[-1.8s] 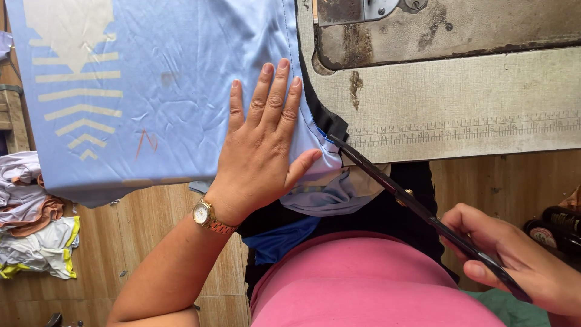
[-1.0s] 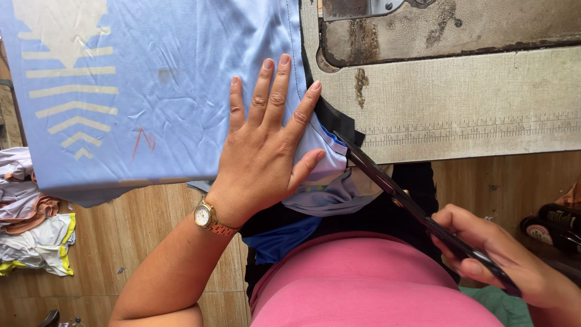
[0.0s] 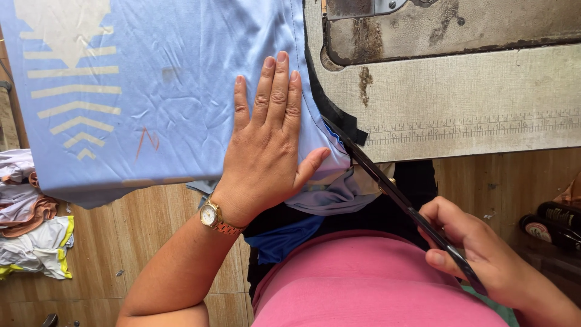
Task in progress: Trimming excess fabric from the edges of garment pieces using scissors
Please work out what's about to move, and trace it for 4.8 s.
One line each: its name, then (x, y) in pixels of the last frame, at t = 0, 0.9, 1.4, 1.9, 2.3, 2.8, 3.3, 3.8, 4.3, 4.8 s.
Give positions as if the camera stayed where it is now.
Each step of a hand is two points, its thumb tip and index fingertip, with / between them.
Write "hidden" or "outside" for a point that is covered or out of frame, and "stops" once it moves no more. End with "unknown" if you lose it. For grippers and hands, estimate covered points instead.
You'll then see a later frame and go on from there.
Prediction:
black tailor's scissors: (398, 197) (389, 195) (371, 183) (359, 170) (356, 166) (345, 153) (337, 143) (332, 136) (425, 165) (448, 189)
blue and white garment with black trim: (172, 91) (173, 95) (172, 103) (166, 104) (167, 103) (167, 102) (166, 100) (166, 101) (166, 98) (176, 97)
left hand: (332, 151)/(298, 76) (306, 108)/(287, 18) (304, 105)/(272, 18) (301, 100)/(265, 25) (299, 98)/(255, 33) (300, 100)/(256, 29) (299, 102)/(260, 24) (299, 103)/(260, 23) (302, 102)/(253, 4) (316, 142)/(293, 53)
right hand: (428, 253)/(426, 239) (421, 255)/(418, 245) (390, 240)/(399, 236) (375, 226)/(384, 222) (372, 223)/(377, 220) (362, 211)/(370, 212) (354, 198)/(359, 202) (348, 190)/(356, 197) (430, 212)/(419, 217) (481, 261)/(447, 239)

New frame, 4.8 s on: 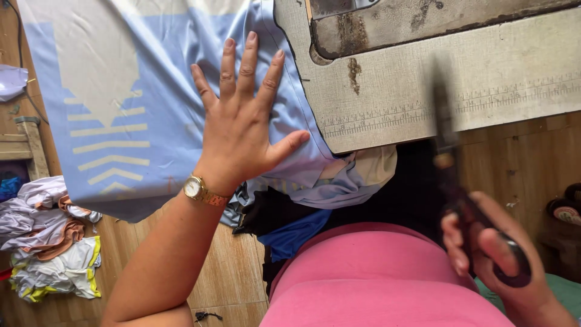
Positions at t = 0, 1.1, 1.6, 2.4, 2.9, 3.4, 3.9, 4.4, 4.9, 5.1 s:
black tailor's scissors: (448, 168) (365, 162) (432, 145) (427, 129) (465, 113) (443, 161) (443, 184) (418, 174) (421, 178) (406, 170)
blue and white garment with black trim: (182, 104) (180, 103) (193, 87) (203, 97) (206, 87) (196, 90) (182, 93) (180, 98) stops
left hand: (314, 136)/(283, 54) (321, 143)/(284, 58) (333, 214)/(335, 140) (208, 26)/outside outside unknown
right hand: (487, 235)/(454, 219) (394, 208)/(393, 217) (462, 196)/(443, 197) (451, 178)/(452, 178) (484, 165)/(481, 165) (480, 216)/(475, 210) (493, 237)/(473, 235) (454, 228)/(444, 217) (457, 231)/(455, 225) (440, 225)/(442, 217)

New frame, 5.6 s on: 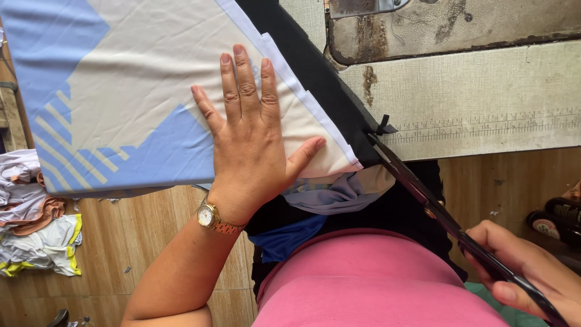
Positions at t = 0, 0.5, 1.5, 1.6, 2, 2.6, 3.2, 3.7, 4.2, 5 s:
black tailor's scissors: (443, 216) (443, 225) (413, 195) (416, 196) (396, 180) (394, 175) (381, 166) (371, 149) (362, 138) (383, 178)
blue and white garment with black trim: (182, 98) (183, 100) (180, 101) (183, 101) (179, 101) (183, 101) (183, 83) (173, 90) (173, 80) (158, 85)
left hand: (327, 138)/(266, 60) (325, 139)/(266, 61) (327, 139)/(267, 60) (327, 140)/(267, 62) (329, 146)/(269, 67) (335, 156)/(275, 78) (332, 156)/(276, 77) (333, 157)/(276, 78) (333, 158)/(275, 79) (263, 101)/(207, 35)
right hand: (496, 285)/(477, 272) (502, 297)/(477, 279) (438, 258)/(442, 251) (443, 261)/(448, 255) (416, 242)/(423, 228) (412, 237)/(423, 227) (393, 225)/(409, 219) (381, 205)/(402, 201) (367, 193)/(391, 189) (394, 230)/(414, 226)

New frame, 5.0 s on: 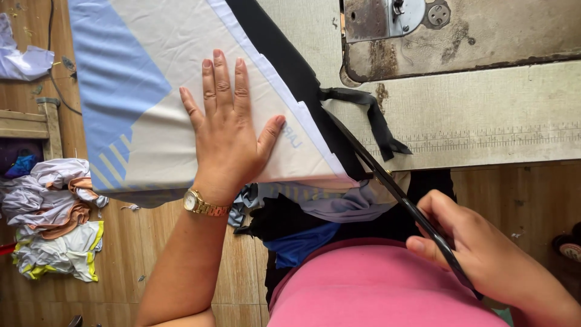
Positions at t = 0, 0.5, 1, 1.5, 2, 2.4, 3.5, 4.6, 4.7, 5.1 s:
black tailor's scissors: (395, 189) (373, 170) (374, 168) (364, 155) (343, 136) (338, 124) (309, 91) (284, 64) (280, 59) (283, 56)
blue and white garment with black trim: (195, 100) (192, 109) stops
left hand: (284, 115)/(239, 59) (302, 139)/(255, 82) (305, 144)/(257, 86) (309, 149)/(259, 89) stops
right hand: (406, 239)/(426, 235) (384, 225)/(406, 218) (384, 225)/(405, 222) (371, 207)/(392, 205) (345, 190)/(374, 189) (343, 178)/(373, 179) (304, 132)/(336, 139) (269, 94)/(315, 103) (263, 91)/(310, 99) (265, 86)/(309, 91)

